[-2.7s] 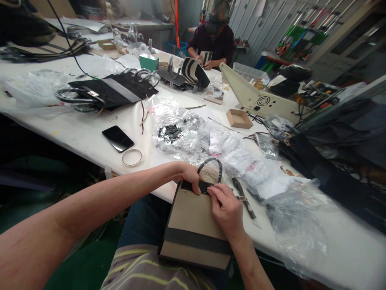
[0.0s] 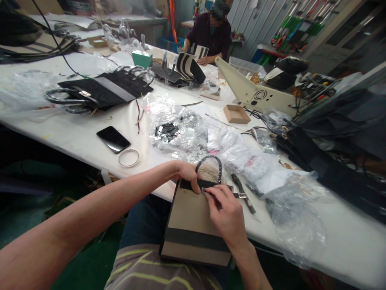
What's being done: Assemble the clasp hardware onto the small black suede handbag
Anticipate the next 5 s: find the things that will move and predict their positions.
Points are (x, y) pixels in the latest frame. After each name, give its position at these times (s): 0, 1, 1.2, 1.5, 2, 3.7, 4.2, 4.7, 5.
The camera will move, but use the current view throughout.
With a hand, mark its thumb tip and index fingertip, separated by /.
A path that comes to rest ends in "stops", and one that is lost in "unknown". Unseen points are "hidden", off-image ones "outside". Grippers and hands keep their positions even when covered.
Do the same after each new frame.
flat metal hand tool: (243, 193) (243, 193) (243, 193) (243, 193) (241, 180) (233, 200) (233, 196) (236, 197) (237, 198)
left hand: (199, 196)/(202, 192) (201, 196)/(202, 190) (201, 196)/(202, 191) (201, 196)/(202, 191) (201, 197)/(203, 193) (204, 201)/(204, 195) stops
right hand: (211, 193)/(205, 190) (211, 195)/(204, 192) (212, 195)/(205, 192) (210, 194)/(203, 192) (233, 178)/(237, 181) (230, 186)/(229, 207) (232, 185)/(231, 206) (235, 184)/(233, 206) (235, 186)/(235, 206)

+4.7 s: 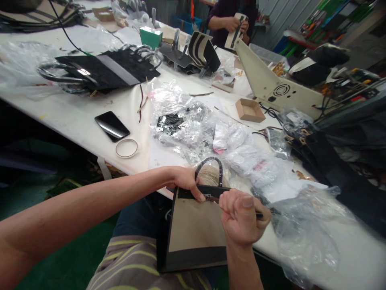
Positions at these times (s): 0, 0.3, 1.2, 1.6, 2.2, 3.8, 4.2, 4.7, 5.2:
flat metal hand tool: (241, 209) (243, 211) (236, 199) (244, 210) (212, 189) (231, 208) (231, 208) (207, 189) (228, 213)
left hand: (205, 206)/(203, 201) (205, 204)/(205, 198) (204, 203)/(204, 197) (203, 205)/(204, 198) (202, 205)/(204, 197) (198, 206)/(200, 199) stops
right hand: (242, 196)/(236, 220) (242, 198)/(238, 221) (234, 180)/(233, 205) (257, 187)/(247, 214) (221, 150)/(228, 172) (230, 191)/(229, 214) (242, 185)/(234, 213) (214, 146)/(221, 171) (240, 192)/(231, 219)

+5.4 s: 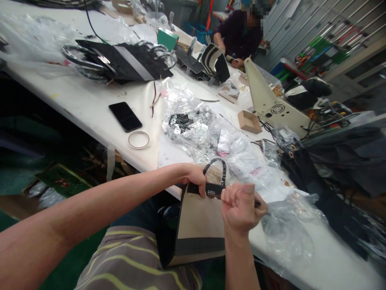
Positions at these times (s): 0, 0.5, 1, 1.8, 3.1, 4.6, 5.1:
tan and black handbag: (200, 222) (203, 222) (202, 222) (207, 225) (203, 228) (194, 198) (195, 198)
flat metal hand tool: (240, 201) (240, 189) (228, 182) (257, 208) (245, 194) stops
square silver clasp plate: (211, 193) (211, 195) (210, 194) (211, 195) (208, 205) (199, 182) (201, 181)
left hand: (204, 204)/(208, 196) (205, 200)/(208, 195) (204, 201)/(207, 195) (204, 203)/(208, 197) (195, 203)/(189, 197) (187, 175)/(191, 167) (192, 182)/(197, 177)
right hand: (249, 185)/(239, 208) (253, 160)/(246, 187) (235, 153)/(233, 179) (260, 173)/(260, 191) (235, 212)/(225, 206) (220, 190)/(221, 180) (222, 189)/(221, 179)

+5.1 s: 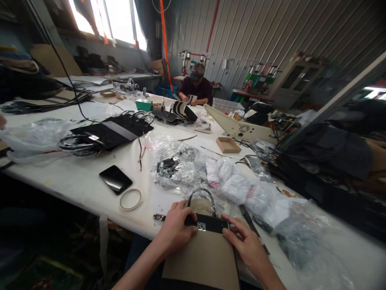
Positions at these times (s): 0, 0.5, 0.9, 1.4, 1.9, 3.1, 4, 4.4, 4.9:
tan and black handbag: (201, 251) (202, 252) (202, 254) (202, 259) (201, 261) stops
small narrow silver plate: hidden hidden hidden (223, 200) (225, 197) (225, 200) (224, 201) (227, 225) (212, 239)
right hand: (224, 230)/(222, 216) (222, 205)/(217, 205) (220, 207)/(216, 205) (225, 201)/(222, 199) (227, 202)/(225, 195) (229, 201)/(228, 196) (226, 201)/(227, 198) (226, 218)/(225, 212) (223, 230)/(219, 223)

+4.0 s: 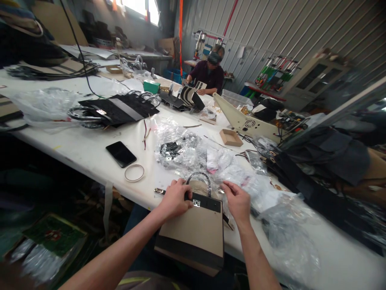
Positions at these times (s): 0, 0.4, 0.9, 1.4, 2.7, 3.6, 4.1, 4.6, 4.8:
tan and black handbag: (193, 228) (193, 229) (192, 228) (190, 227) (184, 228) (186, 227) stops
small narrow silver plate: (220, 184) (220, 203) (205, 211) (203, 204) hidden hidden (176, 194) stops
left hand: (190, 205)/(190, 199) (190, 205)/(190, 199) (190, 205)/(190, 200) (181, 197)/(187, 184) (176, 193)/(180, 185) stops
right hand: (222, 184)/(223, 182) (220, 196)/(220, 193) (216, 206)/(213, 200) (207, 201)/(206, 199) (179, 198)/(176, 195) (183, 191)/(182, 187) (177, 193)/(177, 192) (179, 192)/(175, 194) (196, 192)/(191, 189)

